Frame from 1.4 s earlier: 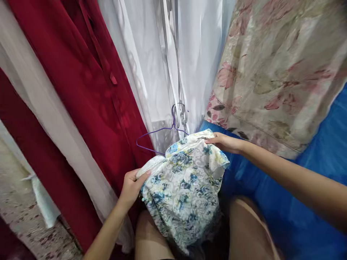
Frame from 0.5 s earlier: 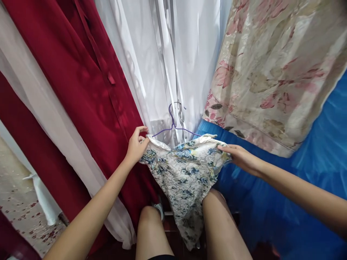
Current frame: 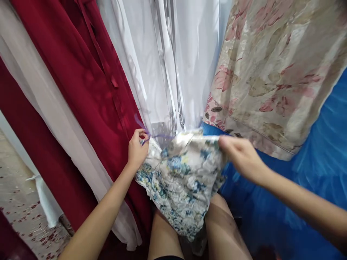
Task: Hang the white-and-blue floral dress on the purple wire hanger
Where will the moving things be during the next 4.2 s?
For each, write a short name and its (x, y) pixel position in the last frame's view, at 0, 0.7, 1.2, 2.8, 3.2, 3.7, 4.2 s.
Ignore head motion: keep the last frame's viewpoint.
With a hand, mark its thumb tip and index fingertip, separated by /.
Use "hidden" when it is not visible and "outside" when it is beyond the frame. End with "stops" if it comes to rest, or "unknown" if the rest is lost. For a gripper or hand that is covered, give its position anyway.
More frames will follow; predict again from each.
white-and-blue floral dress: (182, 182) (166, 211) (191, 184) (185, 184) (187, 181) (188, 173) (187, 176)
purple wire hanger: (155, 136) (156, 178) (186, 125) (188, 138) stops
left hand: (149, 136)/(147, 133) (191, 153)/(195, 151) (151, 166)/(156, 163) (171, 200)/(166, 197) (167, 199)/(159, 195) (196, 210)/(198, 220) (198, 213)/(198, 220)
right hand: (217, 140)/(219, 157) (213, 170)/(218, 185) (232, 137)/(228, 140) (191, 195)/(193, 208) (192, 205)/(199, 217) (198, 200)/(200, 214) (194, 138)/(196, 147)

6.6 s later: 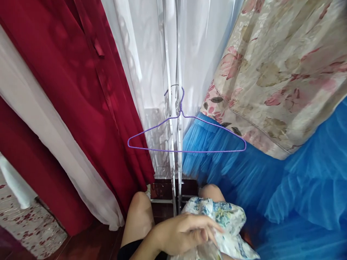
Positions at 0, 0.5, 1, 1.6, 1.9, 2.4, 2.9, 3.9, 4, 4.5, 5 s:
white-and-blue floral dress: (218, 227) (178, 228) (190, 222) (174, 169) (172, 173) (174, 188) (173, 188) (197, 182) (191, 179) (181, 183) (189, 167)
purple wire hanger: (182, 129) (182, 129) (182, 129) (182, 129) (182, 129) (180, 127) (180, 128) (179, 122) (180, 121) (179, 122) (179, 116)
left hand: (210, 238)/(227, 238) (162, 226)/(153, 221) (141, 224)/(136, 220) (135, 145)/(138, 141) (144, 139)/(147, 137) (161, 136)/(151, 124) (142, 138)/(147, 131) (153, 124)/(158, 123) (157, 127)/(162, 124) (149, 137)/(154, 126) (150, 111)/(155, 119)

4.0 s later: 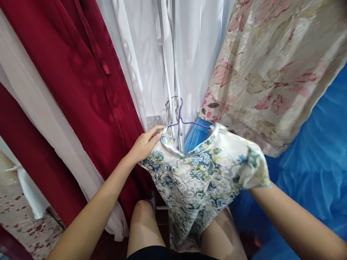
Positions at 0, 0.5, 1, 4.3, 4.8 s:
white-and-blue floral dress: (195, 179) (186, 184) (192, 168) (160, 182) (165, 182)
purple wire hanger: (181, 127) (180, 128) (181, 123) (166, 133) (166, 133)
left hand: (162, 134)/(166, 131) (155, 144)/(158, 133) (155, 120)/(159, 127) (146, 197)/(146, 195) (134, 194)/(129, 193)

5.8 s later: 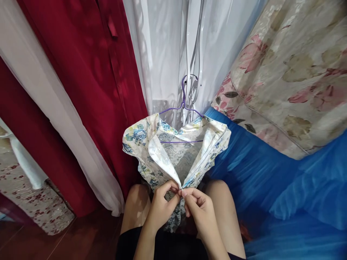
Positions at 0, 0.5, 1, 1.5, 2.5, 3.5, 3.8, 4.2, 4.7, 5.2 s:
white-and-blue floral dress: (175, 155) (177, 155) (173, 158) (173, 161) (191, 154) (215, 207) (221, 220) (211, 182) (185, 175) (181, 159)
left hand: (181, 192)/(180, 196) (184, 195)/(184, 201) (187, 205)/(186, 210) (182, 200)/(187, 200) (133, 139)/(133, 144) (208, 205)/(213, 204) (202, 228)/(200, 217) (175, 186)/(171, 192) (150, 161)/(142, 169) (137, 123)/(141, 121)
right hand: (183, 190)/(181, 200) (188, 182)/(189, 197) (189, 142)/(186, 152) (191, 128)/(186, 133) (188, 169)/(189, 175) (209, 222)/(195, 219) (240, 202)/(232, 216) (252, 150)/(253, 150) (211, 125)/(208, 128) (219, 126)/(212, 127)

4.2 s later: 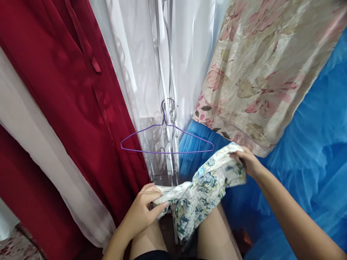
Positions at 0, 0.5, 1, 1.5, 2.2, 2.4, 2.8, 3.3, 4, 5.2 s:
white-and-blue floral dress: (200, 191) (175, 189) (170, 174) (177, 176) (139, 235) (144, 242) (147, 217) (171, 177) (169, 178) (174, 183)
purple wire hanger: (165, 134) (165, 134) (165, 134) (166, 126) (105, 191) (129, 194) (174, 162) (176, 125) (179, 133) (179, 133)
left hand: (167, 203)/(164, 210) (140, 181)/(134, 190) (126, 144)/(129, 142) (136, 137)/(136, 145) (134, 143)/(142, 162) (176, 148)/(182, 160) (186, 166)/(183, 159) (127, 171)/(139, 162) (155, 197)/(149, 192) (143, 198)/(135, 195)
right hand: (229, 155)/(230, 155) (192, 139)/(191, 141) (198, 139)/(194, 140) (219, 129)/(217, 134) (194, 202)/(179, 180) (183, 189)/(181, 156) (209, 179)/(213, 174) (215, 150)/(220, 143) (179, 193)/(176, 207) (193, 203)/(194, 209)

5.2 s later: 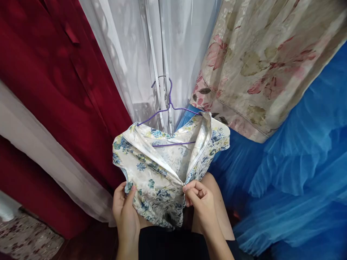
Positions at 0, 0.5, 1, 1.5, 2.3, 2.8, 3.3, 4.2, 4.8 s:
white-and-blue floral dress: (165, 170) (173, 155) (174, 155) (176, 154) (172, 156) (174, 156) (173, 155) (174, 155) (172, 157)
left hand: (134, 184)/(127, 182) (179, 193)/(177, 190) (181, 193)/(181, 195) (179, 194)/(176, 197) (185, 197)/(180, 202) (187, 197)/(185, 198) (183, 195)/(182, 196) (190, 197)/(189, 199) (190, 200)/(190, 199)
right hand: (183, 188)/(185, 194) (180, 190)/(181, 197) (180, 192)/(182, 200) (180, 190)/(180, 197) (183, 188)/(182, 195) (184, 186)/(182, 188) (181, 186)/(181, 179) (185, 186)/(192, 187) (191, 185)/(193, 186)

